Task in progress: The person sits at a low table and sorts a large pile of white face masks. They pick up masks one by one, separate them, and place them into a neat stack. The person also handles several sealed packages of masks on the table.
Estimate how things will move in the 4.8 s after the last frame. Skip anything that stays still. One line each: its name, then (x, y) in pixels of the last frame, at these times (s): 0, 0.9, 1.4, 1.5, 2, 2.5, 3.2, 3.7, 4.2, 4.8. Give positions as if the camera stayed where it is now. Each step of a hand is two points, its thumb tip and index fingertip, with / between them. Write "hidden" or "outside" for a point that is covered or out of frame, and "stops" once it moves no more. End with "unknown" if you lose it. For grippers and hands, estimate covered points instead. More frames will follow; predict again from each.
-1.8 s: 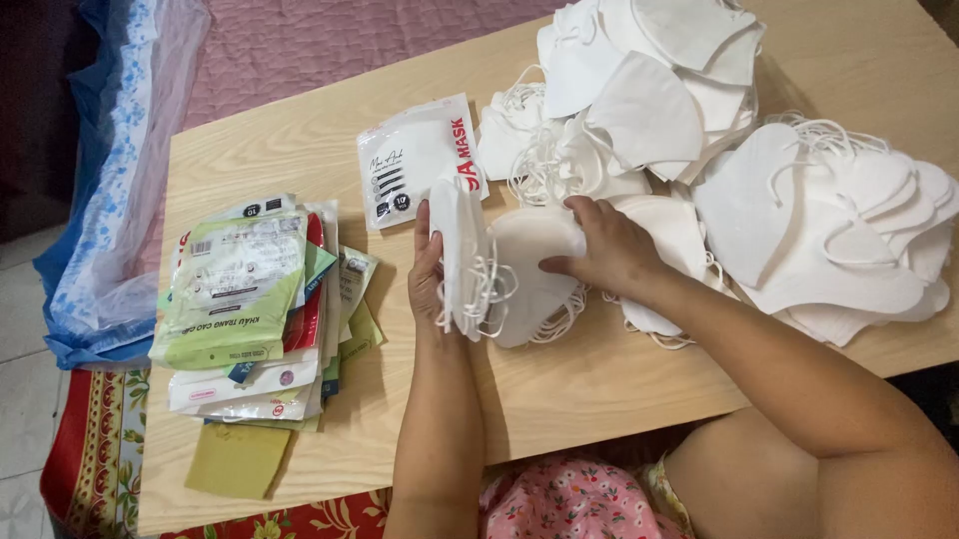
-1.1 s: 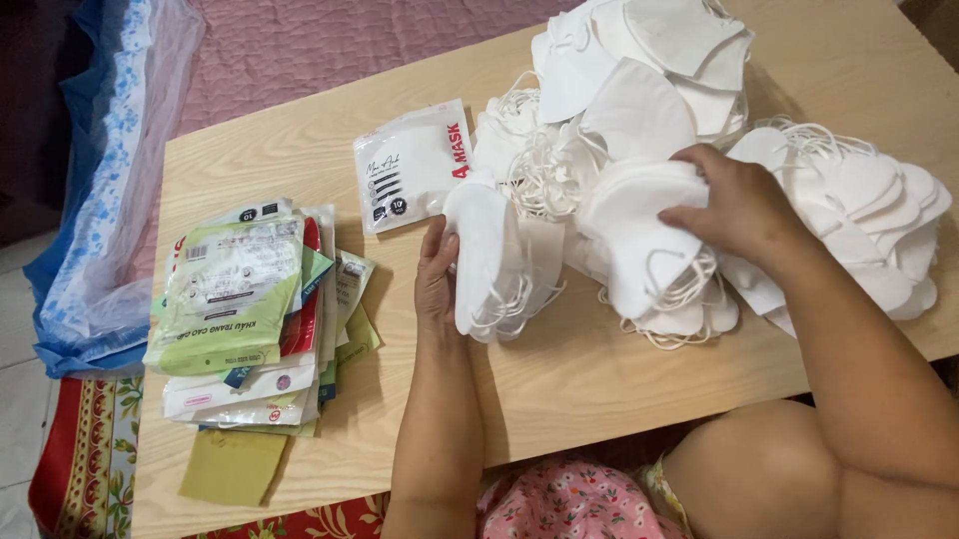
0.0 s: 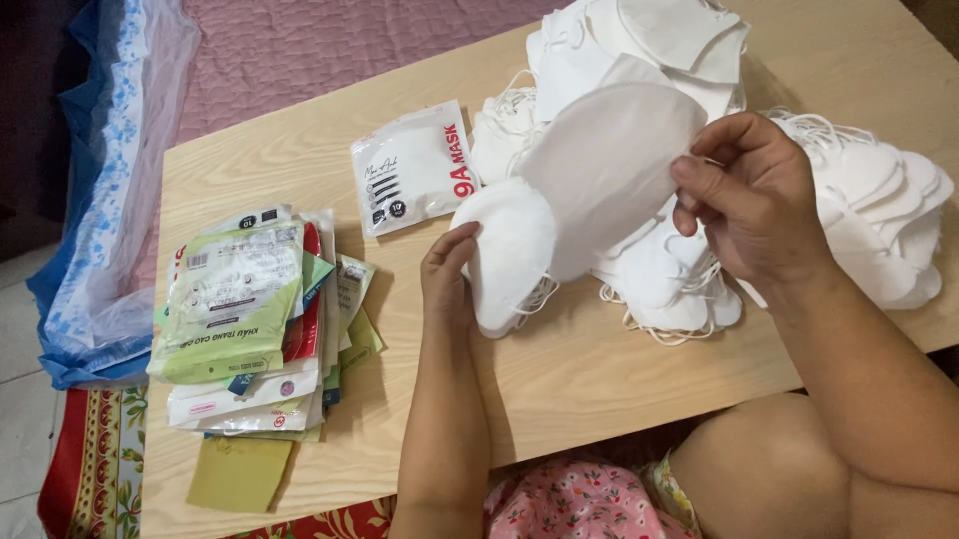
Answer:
stack of white face masks: (506, 255) (535, 268) (526, 280) (530, 291) (545, 286) (547, 282) (547, 279) (546, 271) stops
white folded face mask: (611, 172) (538, 268) hidden hidden hidden hidden hidden hidden hidden hidden
white folded face mask: hidden (644, 234) (607, 255) (579, 266) (560, 275) (559, 267) (557, 270) (546, 271) hidden hidden
white folded face mask: hidden hidden hidden hidden hidden hidden hidden (642, 234) (665, 172) (554, 266)
left hand: (471, 242)/(467, 226) (502, 249)/(502, 232) (505, 239)/(512, 229) (504, 239)/(516, 235) (511, 241)/(505, 256) (505, 233)/(517, 243) (508, 243)/(508, 249) (509, 243)/(505, 242) (510, 239)/(510, 231) (513, 253)/(519, 235)
right hand: (676, 164)/(696, 147) (677, 198)/(681, 184) (641, 185)/(648, 167) (611, 199)/(616, 185) (615, 233)/(616, 207) (610, 213)/(616, 202) (604, 219)/(606, 209) (658, 209)/(660, 176) (704, 149)/(718, 129) (655, 195)/(647, 169)

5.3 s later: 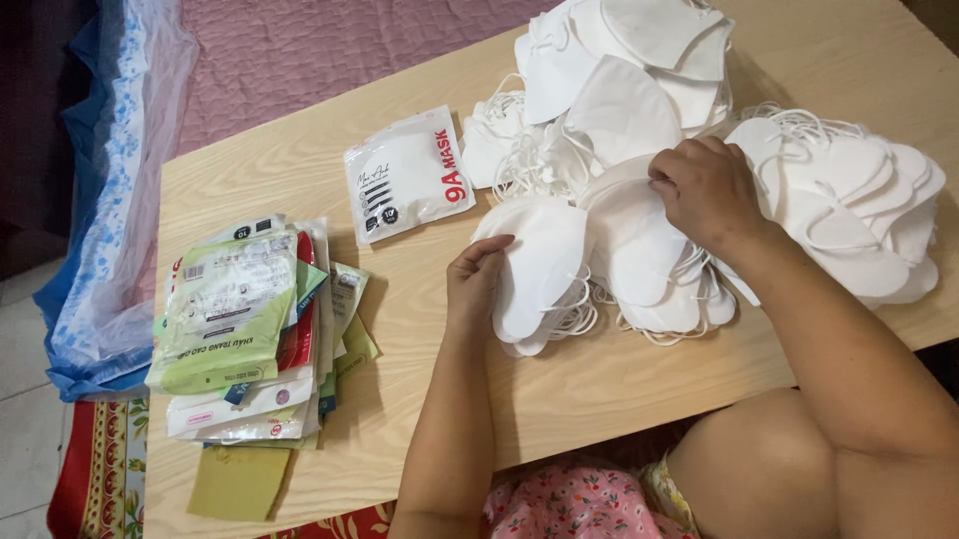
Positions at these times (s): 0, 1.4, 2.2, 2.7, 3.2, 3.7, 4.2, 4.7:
white folded face mask: hidden (637, 246) (655, 258) (654, 266) (604, 271) (600, 247) (548, 270) (528, 263)
left hand: (500, 258)/(505, 242) (500, 259)/(506, 243) (500, 260)/(510, 244) (502, 258)/(511, 243) (515, 243)/(522, 237) (500, 240)/(515, 258) (525, 250)/(480, 200) (492, 248)/(489, 236)
right hand: (659, 178)/(657, 175) (640, 225)/(635, 209) (684, 183)/(673, 180) (673, 237)/(670, 213) (637, 227)/(621, 200) (637, 178)/(629, 169) (615, 190)/(608, 179) (632, 221)/(642, 215)

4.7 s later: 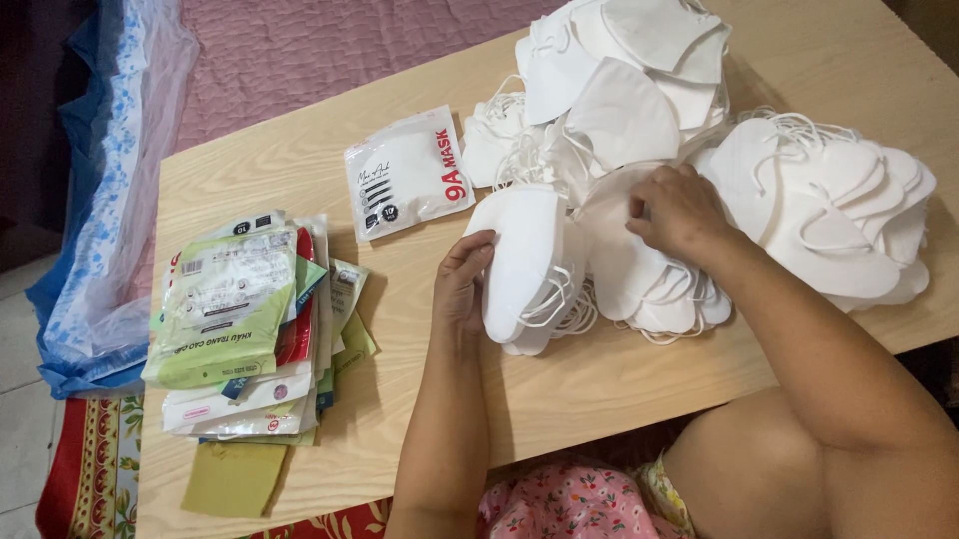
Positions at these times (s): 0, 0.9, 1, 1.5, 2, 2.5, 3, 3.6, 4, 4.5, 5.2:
stack of white face masks: (524, 265) (529, 265) (526, 270) (525, 268) (519, 262) (530, 272) (529, 269) (538, 266) (530, 268) (533, 271) (460, 253)
white folded face mask: (626, 240) (649, 189) (630, 211) (522, 265) (516, 259) hidden hidden hidden hidden hidden hidden
white folded face mask: hidden hidden hidden (631, 234) (648, 156) (529, 269) (528, 266) hidden hidden hidden hidden
white folded face mask: hidden hidden hidden hidden hidden hidden (639, 260) (553, 295) (533, 290) (536, 282) hidden
white folded face mask: hidden hidden hidden hidden hidden hidden hidden hidden (639, 273) (649, 228) hidden
left hand: (490, 247)/(487, 235) (499, 253)/(500, 236) (502, 244)/(505, 234) (494, 241)/(468, 209) (472, 232)/(481, 226) (502, 243)/(483, 216) (495, 255)/(493, 248) (519, 246)/(519, 236) (501, 242)/(490, 227) (498, 243)/(504, 228) (437, 234)/(440, 228)
right hand: (628, 222)/(637, 216) (680, 176)/(688, 138) (670, 191)/(678, 135) (644, 197)/(634, 162) (695, 132)/(701, 122) (611, 193)/(602, 171) (637, 238)/(640, 226) (565, 250)/(566, 202) (630, 246)/(630, 220) (663, 220)/(662, 202) (551, 264)/(569, 203)

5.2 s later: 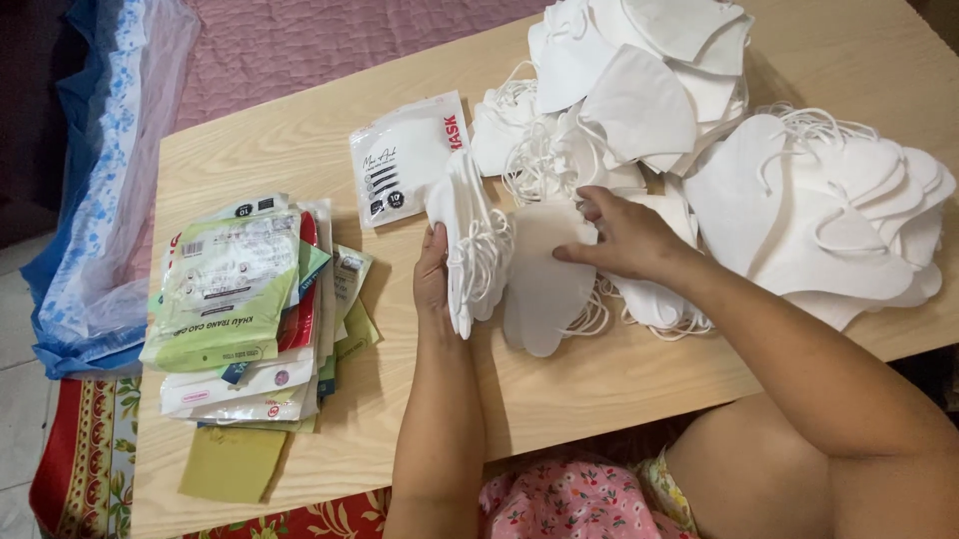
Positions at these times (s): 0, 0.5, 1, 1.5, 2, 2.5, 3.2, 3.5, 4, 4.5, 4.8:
stack of white face masks: (468, 243) (473, 247) (465, 247) (476, 249) (550, 269) (560, 275) (479, 248) (472, 248) (484, 245) (522, 258) (475, 248)
small bunch of white face masks: (545, 277) (535, 291) (646, 237) (673, 208) stops
white folded face mask: hidden hidden (536, 291) (533, 278) (657, 190) (565, 271) (480, 249) (473, 249) (485, 245) hidden hidden
white folded face mask: hidden hidden hidden hidden hidden hidden (551, 273) (546, 275) (581, 233) (527, 258) (477, 247)
left hand: (445, 222)/(448, 216) (441, 228)/(444, 215) (453, 221)/(454, 204) (442, 226)/(444, 212) (531, 234)/(529, 232) (537, 232)/(533, 231) (449, 231)/(443, 218) (446, 232)/(444, 223) (452, 234)/(451, 222) (494, 230)/(480, 211) (447, 235)/(436, 218)
right hand: (560, 256)/(581, 194) (541, 279)/(553, 208) (664, 182)/(657, 140) (558, 262)/(564, 237) (720, 140)/(740, 123) (602, 226)/(601, 213) (585, 246)/(590, 218) (570, 250)/(574, 228) (619, 203)/(620, 181) (568, 197)/(569, 194) (565, 247)/(572, 214)

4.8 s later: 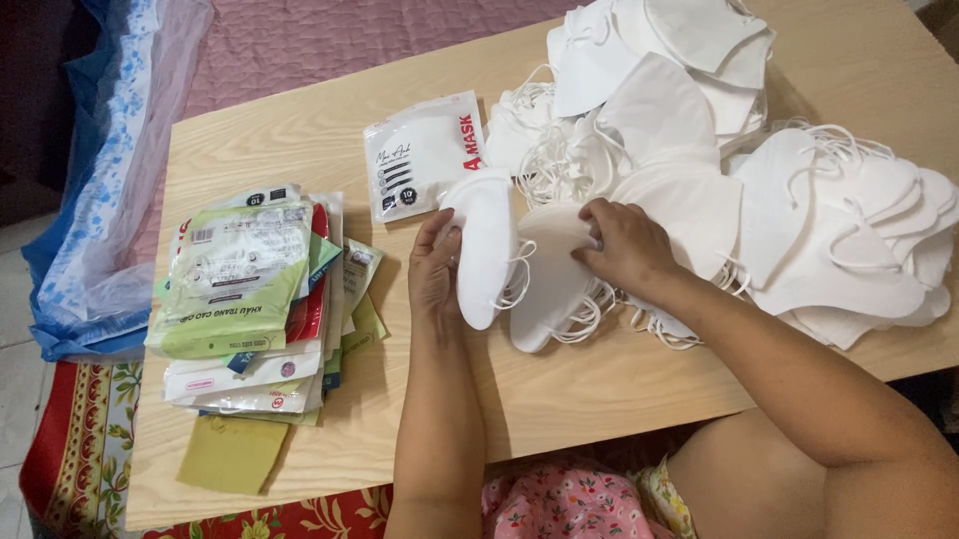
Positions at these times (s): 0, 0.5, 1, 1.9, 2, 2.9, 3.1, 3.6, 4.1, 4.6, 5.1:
stack of white face masks: (484, 249) (500, 247) (539, 271) (476, 254) (454, 258) (482, 250) (495, 250) (533, 260) (533, 265) (553, 258) (535, 257)
white folded face mask: (548, 273) (590, 232) (548, 265) hidden hidden hidden hidden hidden hidden hidden hidden
white folded face mask: hidden hidden hidden (560, 264) (560, 264) (580, 248) (622, 198) (616, 216) (600, 216) (561, 247) hidden
left hand: (457, 234)/(446, 217) (459, 213)/(469, 209) (511, 231)/(502, 242) (453, 229)/(439, 206) (442, 245)/(428, 219) (451, 235)/(445, 236) (461, 234)/(454, 231) (498, 217)/(514, 212) (506, 236)/(504, 214) (516, 232)/(518, 230) (511, 228)/(497, 222)
right hand: (576, 252)/(584, 220) (643, 178)/(645, 164) (599, 208)/(595, 203) (597, 228)/(601, 196) (598, 242)/(602, 201) (644, 204)/(644, 195) (683, 165)/(683, 156) (637, 176)/(645, 168) (662, 167)/(667, 159) (616, 202)/(615, 197) (676, 157)/(681, 150)

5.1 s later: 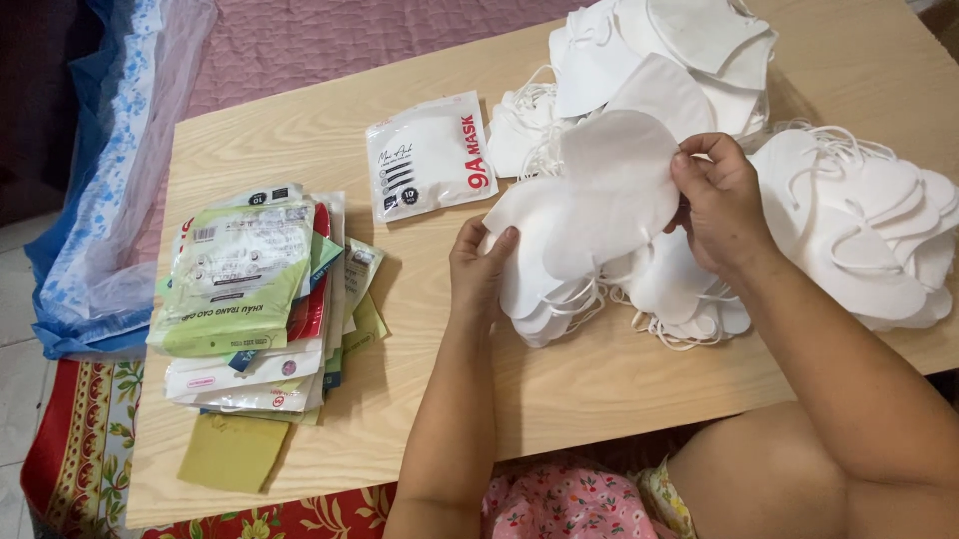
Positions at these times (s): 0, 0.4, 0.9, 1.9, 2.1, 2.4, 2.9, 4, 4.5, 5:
stack of white face masks: (536, 258) (547, 261) (475, 250) (546, 255) stops
white folded face mask: (614, 187) (552, 254) hidden hidden hidden hidden hidden hidden hidden hidden
small bunch of white face masks: hidden hidden (558, 275) (653, 229) (652, 243) stops
white folded face mask: hidden hidden hidden hidden hidden hidden hidden (644, 218) (649, 227) (626, 196)
left hand: (512, 228)/(499, 222) (524, 232)/(508, 212) (448, 227)/(433, 212) (512, 233)/(508, 219) (513, 232)/(509, 218) (511, 232)/(509, 219) (511, 235)/(512, 221) (514, 223)/(514, 222) (516, 223)/(516, 224) (508, 225)/(517, 224)
right hand: (677, 158)/(682, 151) (600, 202)/(600, 197) (581, 252)/(588, 218) (681, 208)/(694, 183) (677, 208)/(689, 183) (673, 210)/(679, 182) (678, 198)/(684, 182) (662, 218)/(676, 187) (673, 189)/(683, 174) (656, 161)/(663, 150)

